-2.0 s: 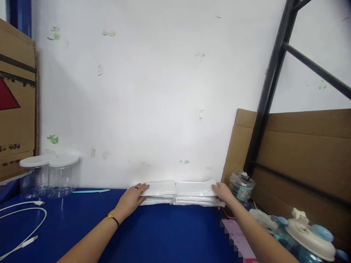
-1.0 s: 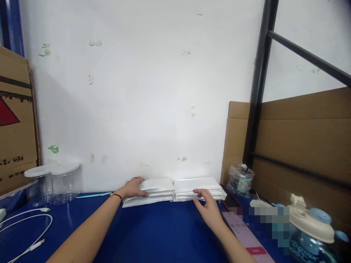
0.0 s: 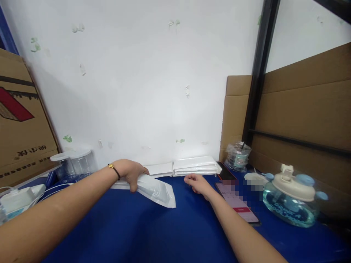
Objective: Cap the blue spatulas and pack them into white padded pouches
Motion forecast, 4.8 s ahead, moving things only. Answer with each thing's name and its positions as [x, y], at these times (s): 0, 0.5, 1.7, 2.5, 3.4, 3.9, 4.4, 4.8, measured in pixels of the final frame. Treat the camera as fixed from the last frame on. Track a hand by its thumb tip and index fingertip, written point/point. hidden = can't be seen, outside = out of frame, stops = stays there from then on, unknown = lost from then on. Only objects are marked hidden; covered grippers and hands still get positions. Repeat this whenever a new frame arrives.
white padded pouch: [145, 186] [137, 181] hidden [97, 203] stops
bunch of blue spatulas: hidden [171, 198] [160, 212] [170, 199] hidden hidden hidden hidden
left hand: [133, 191]/[149, 179] [121, 186]/[140, 173] unknown
right hand: [185, 179]/[185, 180] [182, 185]/[182, 179] [169, 207]/[164, 187] [175, 185]/[182, 179] [173, 184]/[172, 183] [177, 182]/[177, 183] [173, 186]/[172, 187] [175, 186]/[173, 188]

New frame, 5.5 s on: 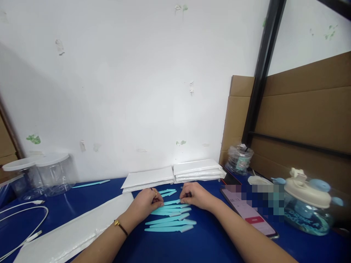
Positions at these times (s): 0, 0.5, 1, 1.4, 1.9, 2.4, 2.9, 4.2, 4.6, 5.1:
blue spatula: hidden hidden hidden hidden hidden hidden [170, 219] [169, 220] [162, 205] hidden
blue spatula: [166, 203] [166, 202] [160, 196] hidden hidden hidden hidden hidden hidden hidden
left hand: [163, 202]/[163, 205] [162, 201]/[161, 204] [156, 195]/[155, 197] [164, 206]/[161, 207] [160, 204]/[157, 202] [158, 204]/[154, 206] [160, 214]/[158, 212] [165, 210]/[161, 209] [159, 206]/[156, 210] [169, 223]/[166, 218]
right hand: [181, 202]/[180, 201] [183, 201]/[183, 200] [189, 194]/[189, 191] [183, 207]/[185, 204] [187, 203]/[188, 200] [189, 202]/[191, 200] [180, 212]/[182, 208] [186, 218]/[185, 211] [189, 202]/[190, 200] [190, 226]/[189, 220]

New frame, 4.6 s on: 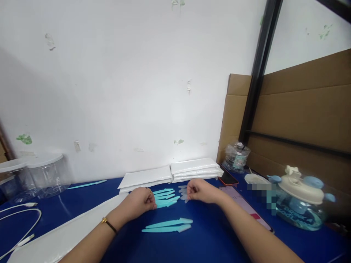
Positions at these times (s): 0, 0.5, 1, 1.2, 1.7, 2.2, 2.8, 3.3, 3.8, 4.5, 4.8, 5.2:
blue spatula: [166, 229] [166, 229] [166, 229] [166, 235] [169, 219] [164, 202] [163, 203] [164, 202] [163, 201] [166, 230] [165, 239] [164, 240]
blue spatula: [169, 223] [169, 221] [161, 216] [165, 219] stops
clear plastic cap: [185, 227] [185, 227] [185, 227] [185, 227] [187, 214] [183, 183] [181, 189] [181, 190] [183, 187] [184, 223] [183, 235] [183, 236]
clear plastic cap: [187, 221] [185, 217] [190, 209] [190, 209] [190, 209] [190, 209] [190, 209] [190, 209] [190, 209] [190, 209] [189, 209] [186, 208]
left hand: [156, 206]/[153, 210] [166, 223]/[164, 218] [158, 211]/[157, 213] [168, 234]/[165, 222] [168, 221]/[164, 223] [168, 202]/[163, 203] [167, 204]/[162, 205] [166, 203]/[162, 205] [166, 201]/[160, 203] [169, 231]/[166, 231] [167, 236]/[167, 226] [160, 216]/[161, 219]
right hand: [187, 201]/[188, 200] [187, 226]/[187, 219] [189, 200]/[190, 197] [190, 198]/[191, 199] [188, 217]/[188, 218] [186, 183]/[182, 180] [184, 182]/[184, 186] [183, 183]/[183, 187] [185, 180]/[185, 184] [183, 201]/[184, 203] [193, 212]/[189, 209] [192, 212]/[187, 210]

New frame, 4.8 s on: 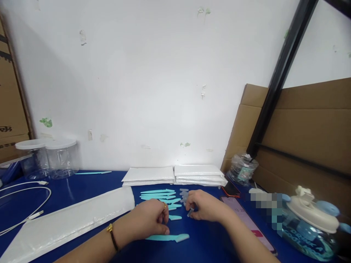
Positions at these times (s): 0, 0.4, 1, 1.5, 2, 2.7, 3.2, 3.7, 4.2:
blue spatula: [171, 218] [166, 216] [164, 194] [165, 194] [165, 224] [160, 229] stops
blue spatula: hidden hidden hidden hidden [168, 207] [164, 203] [165, 190] [167, 196] [171, 224]
clear plastic cap: [190, 213] [187, 211] [188, 184] [185, 186] [180, 224] [179, 230] stops
clear plastic cap: hidden hidden hidden hidden [187, 207] [185, 205] [187, 186] [183, 192] [188, 226]
left hand: [166, 235]/[166, 225] [160, 213]/[161, 216] [165, 195]/[164, 200] [166, 194]/[165, 199] [163, 220]/[163, 225] [157, 202]/[157, 207] [163, 190]/[157, 199] [165, 195]/[160, 205] [156, 213]/[159, 209]
right hand: [194, 216]/[189, 212] [192, 215]/[187, 212] [191, 180]/[192, 184] [188, 182]/[188, 186] [188, 200]/[188, 202] [192, 209]/[188, 210] [191, 186]/[188, 183] [183, 194]/[181, 190] [190, 216]/[191, 213]

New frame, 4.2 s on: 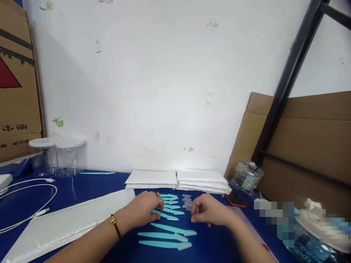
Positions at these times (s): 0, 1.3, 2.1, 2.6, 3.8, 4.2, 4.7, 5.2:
blue spatula: [165, 215] [167, 222] [166, 217] stops
blue spatula: hidden hidden [165, 210] [166, 221] stops
left hand: [159, 217]/[162, 214] [165, 219]/[165, 226] [161, 206]/[157, 213] [163, 213]/[162, 219] [161, 205]/[157, 211] [163, 209]/[163, 213] [161, 206]/[163, 204] [160, 205]/[163, 209]
right hand: [193, 223]/[194, 220] [188, 220]/[185, 227] [191, 210]/[188, 213] [188, 212]/[185, 217] [190, 207]/[187, 210] [183, 210]/[182, 212] [195, 201]/[192, 201] [186, 206]/[183, 207]

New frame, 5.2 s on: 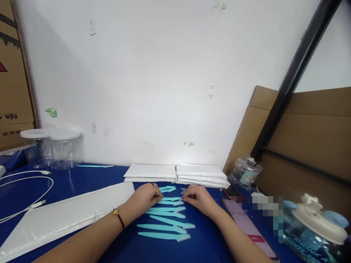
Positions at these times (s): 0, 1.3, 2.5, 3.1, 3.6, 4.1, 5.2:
bunch of blue spatulas: hidden hidden hidden [166, 217] [166, 249] outside hidden
blue spatula: [166, 191] [163, 196] [165, 199] [165, 199] hidden hidden hidden
blue spatula: [164, 188] [164, 188] [164, 192] [169, 197] hidden hidden hidden
left hand: [159, 198]/[162, 202] [158, 195]/[161, 197] [156, 191]/[160, 193] [163, 197]/[165, 189] outside/[168, 244] outside unknown
right hand: [185, 199]/[183, 200] [187, 196]/[183, 197] [184, 193]/[181, 194] [176, 198]/[173, 190] outside/[167, 241] outside outside

